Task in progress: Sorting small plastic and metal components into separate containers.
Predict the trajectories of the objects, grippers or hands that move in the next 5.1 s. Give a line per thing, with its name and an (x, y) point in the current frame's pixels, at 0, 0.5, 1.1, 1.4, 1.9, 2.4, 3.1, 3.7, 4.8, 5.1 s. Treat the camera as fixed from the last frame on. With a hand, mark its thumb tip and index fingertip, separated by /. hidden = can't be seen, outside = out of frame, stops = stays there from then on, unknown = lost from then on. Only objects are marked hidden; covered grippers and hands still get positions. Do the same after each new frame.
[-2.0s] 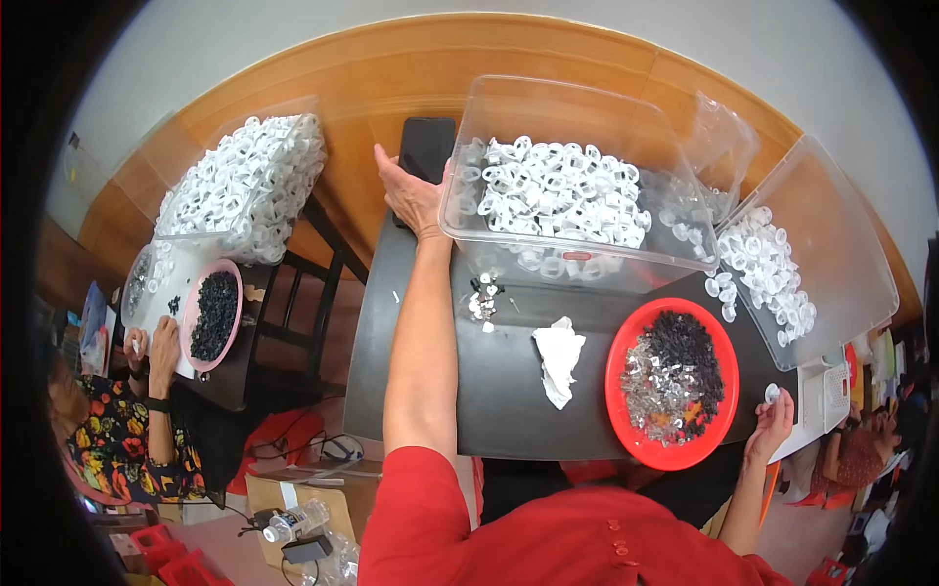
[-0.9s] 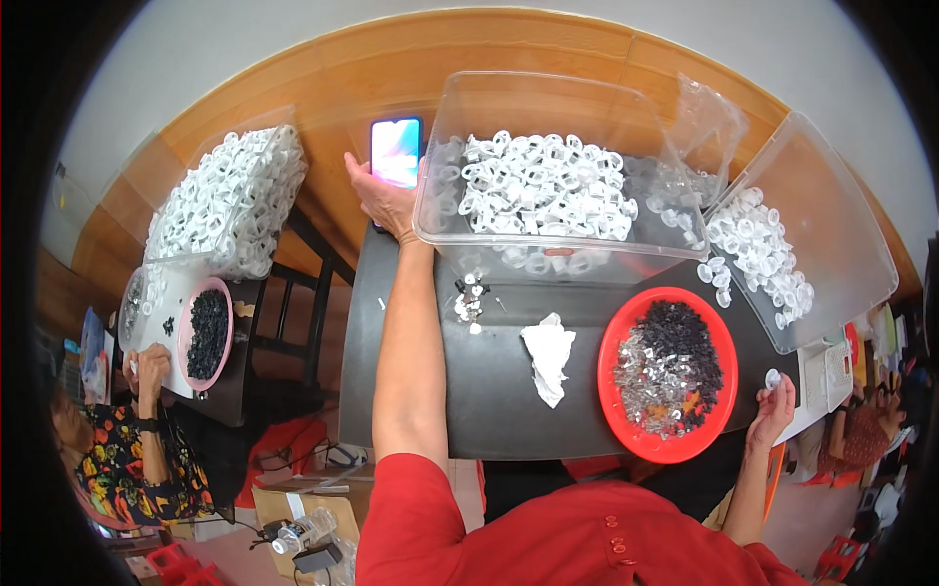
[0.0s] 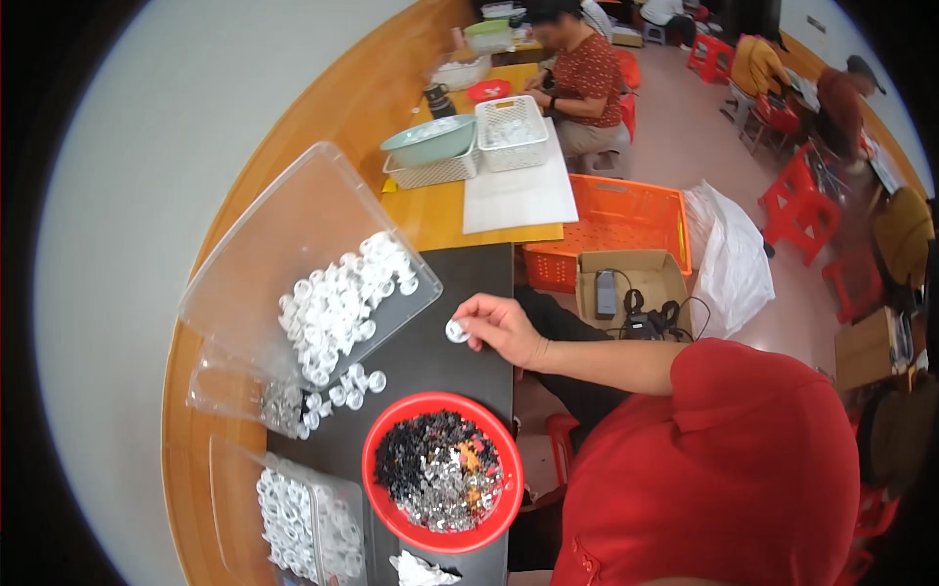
white round plastic socket: (458, 330) (452, 344) (449, 349) (443, 350) (442, 351) (441, 351) (440, 353) (445, 354) stops
left hand: (323, 501)/(295, 495) (414, 403)/(391, 385) (524, 269)/(506, 246) (557, 211)/(539, 197) (600, 202)/(578, 191) (658, 166)/(635, 162) (667, 163)/(642, 166) (589, 219)/(579, 217) outside outside
right hand: (462, 323)/(456, 322) (457, 346)/(452, 341) (456, 351)/(451, 347) (447, 350)/(445, 346) (445, 353)/(442, 347) (441, 353)/(441, 347) (444, 355)/(447, 350) (448, 354)/(447, 348) (454, 345)/(452, 341) (453, 346)/(451, 342)

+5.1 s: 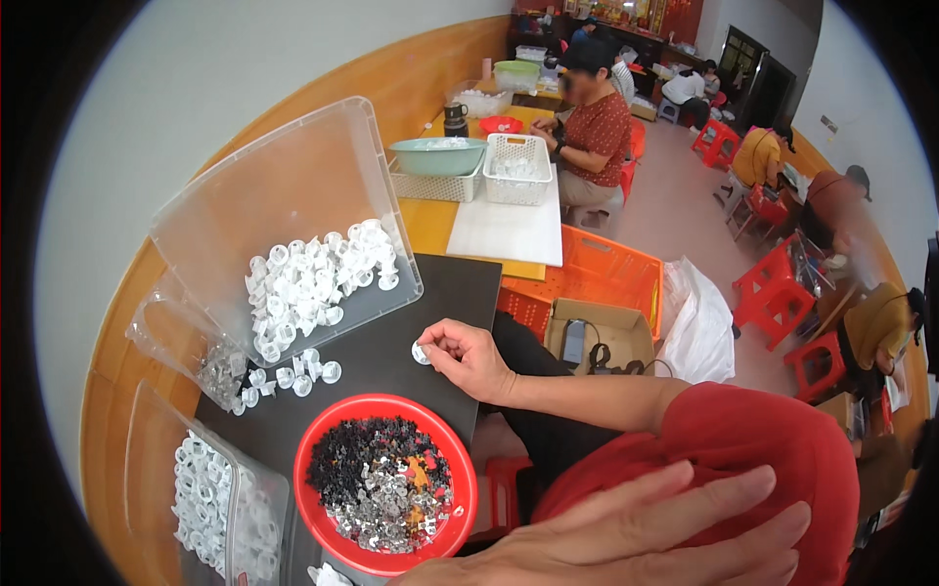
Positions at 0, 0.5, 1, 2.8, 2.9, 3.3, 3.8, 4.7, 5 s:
white round plastic socket: (423, 352) (423, 350) (442, 465) (344, 495) (340, 501) (330, 553) (385, 558) (400, 533) hidden
left hand: outside (589, 463)/(594, 442) (448, 479)/(411, 454) (325, 525)/(319, 494) (322, 527)/(315, 497) (316, 582)/(303, 549) (376, 582)/(351, 547) (401, 508)/(399, 507) (387, 522)/(394, 518)
right hand: (427, 349)/(425, 346) (426, 351)/(426, 344) (436, 444)/(420, 455) outside outside outside (416, 448)/(412, 448) (402, 494)/(407, 489) (397, 491)/(392, 483)

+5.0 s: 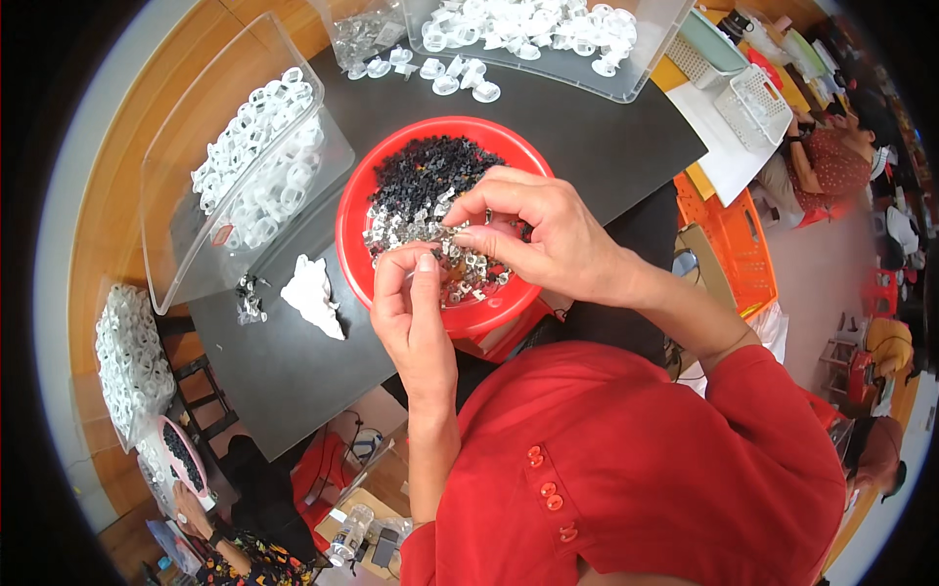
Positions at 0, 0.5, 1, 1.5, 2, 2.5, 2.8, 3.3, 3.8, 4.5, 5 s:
white round plastic socket: hidden hidden hidden hidden (444, 292) (438, 280) (437, 286) (427, 284) (400, 239) hidden hidden
white round plastic socket: (486, 91) (486, 91) (486, 91) (486, 91) (486, 91) (486, 91) (486, 91) (486, 91) (486, 91) (484, 99) (447, 210)
small black plastic insert: (448, 234) (439, 254) (438, 258) (437, 263) (442, 258) (450, 275) (439, 288) (414, 265) (392, 245) hidden hidden
left hand: (424, 260)/(435, 261) (433, 263)/(445, 261) (436, 266)/(454, 261) (429, 272)/(444, 268) (427, 280)/(450, 266) (405, 288)/(428, 245) (403, 286)/(425, 247) (411, 299)/(425, 248) (373, 232)/(379, 196) (431, 212)/(414, 181) (426, 210)/(423, 192)
right hand: (470, 237)/(470, 226) (458, 254)/(452, 248) (457, 250)/(445, 247) (465, 262)/(461, 250) (465, 265)/(464, 251) (469, 278)/(470, 260) (463, 305)/(463, 280) (453, 319)/(457, 285) (488, 229)/(485, 221) (490, 99)/(493, 111) (472, 202)/(474, 210)

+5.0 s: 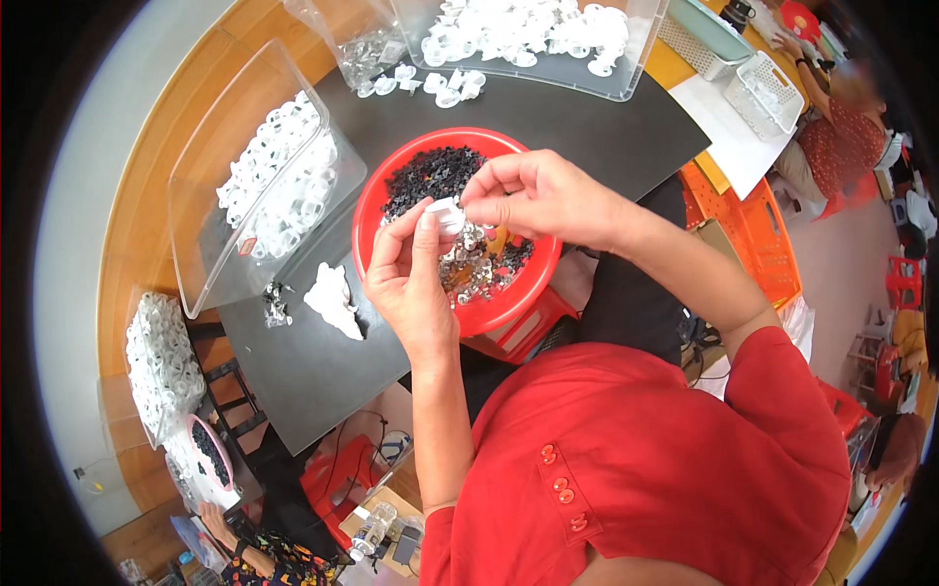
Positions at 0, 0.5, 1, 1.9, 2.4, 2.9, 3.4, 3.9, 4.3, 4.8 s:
white round plastic socket: (446, 217) (427, 234) (382, 264) (418, 263) (412, 271) (421, 259) (430, 246) (430, 247) (434, 249) (425, 250)
left hand: (428, 218)/(425, 202) (422, 244)/(406, 213) (354, 272)/(367, 236) (431, 255)/(422, 242) (426, 255)/(422, 246) (422, 251)/(422, 240) (401, 252)/(417, 216) (411, 251)/(419, 215) (409, 254)/(417, 216) (422, 254)/(413, 222)
right hand: (469, 209)/(473, 215) (464, 242)/(463, 265) (478, 239)/(475, 229) (445, 233)/(438, 235) (447, 223)/(453, 226) (455, 242)/(453, 235) (458, 227)/(462, 223) (452, 252)/(449, 247) (455, 238)/(451, 228) (438, 237)/(433, 239)

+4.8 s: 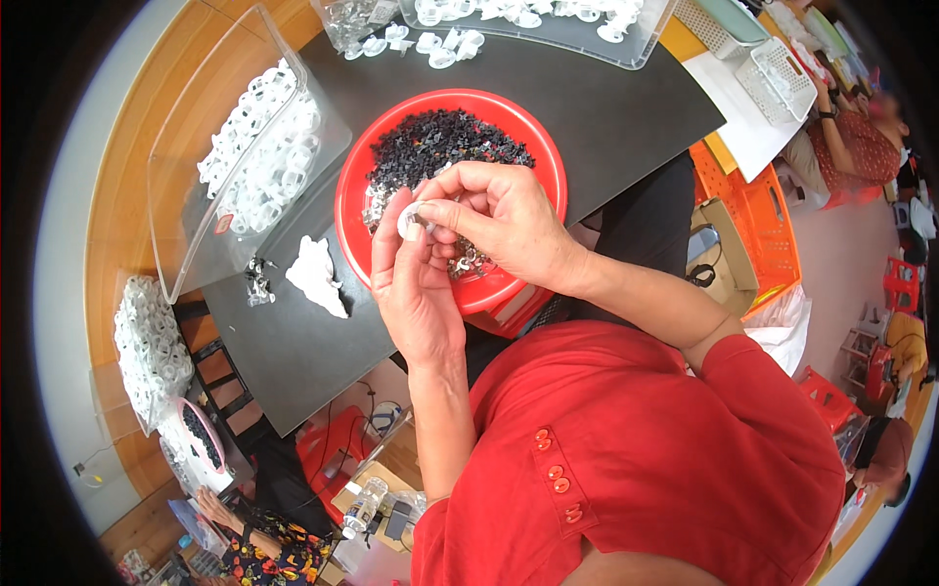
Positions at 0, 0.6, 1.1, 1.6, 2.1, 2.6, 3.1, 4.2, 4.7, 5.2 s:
white round plastic socket: (414, 223) (374, 238) (389, 235) (430, 228) (432, 224) (434, 220) (435, 216) (415, 227) (401, 197) hidden
small silver metal clip: (415, 218) (375, 239) (390, 237) hidden hidden hidden (431, 216) hidden hidden hidden
small black plastic insert: hidden hidden hidden (453, 197) (444, 215) (444, 217) (443, 213) (422, 231) hidden hidden
left hand: (409, 227)/(401, 191) (364, 246)/(359, 205) (379, 238)/(381, 203) (446, 216)/(445, 204) (431, 221)/(437, 211) (435, 224)/(432, 210) (411, 221)/(417, 186) (423, 240)/(405, 209) (387, 207)/(382, 174) (269, 192)/(315, 138)
right hand: (427, 209)/(422, 211) (502, 154)/(500, 149) (496, 192)/(495, 187) (463, 195)/(453, 196) (468, 209)/(459, 200) (466, 215)/(464, 207) (467, 215)/(470, 202) (437, 235)/(437, 224) (466, 181)/(457, 172) (479, 51)/(480, 34)

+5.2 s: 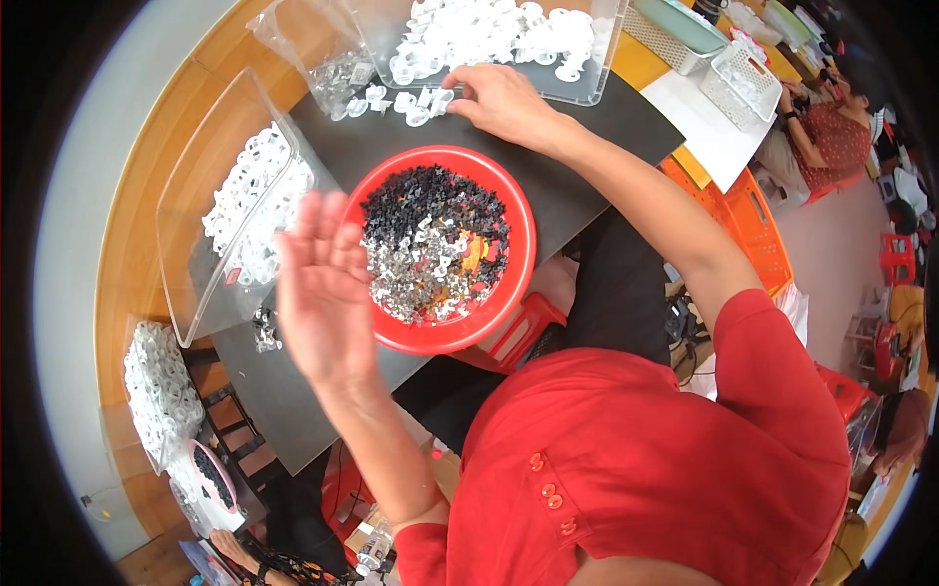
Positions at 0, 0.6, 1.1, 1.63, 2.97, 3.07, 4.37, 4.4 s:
white round plastic socket: (443, 101) (427, 201) (403, 263) (373, 286) (425, 275) (426, 272) (407, 274) (408, 274)
small silver metal clip: hidden hidden hidden hidden (426, 252) (431, 249) (408, 271) (409, 271)
left hand: (274, 247)/(311, 198) (415, 241)/(398, 209) (415, 274)/(397, 247) (371, 297)/(364, 266) (407, 277)/(411, 255) (404, 278)/(413, 247) (404, 276)/(394, 245) (403, 276)/(393, 245)
right hand: (452, 104)/(452, 87) (457, 198)/(418, 184) (425, 270)/(396, 249) (468, 231)/(469, 224) (442, 256)/(447, 245) (445, 251)/(451, 239) (429, 263)/(422, 261) (429, 263)/(422, 260)

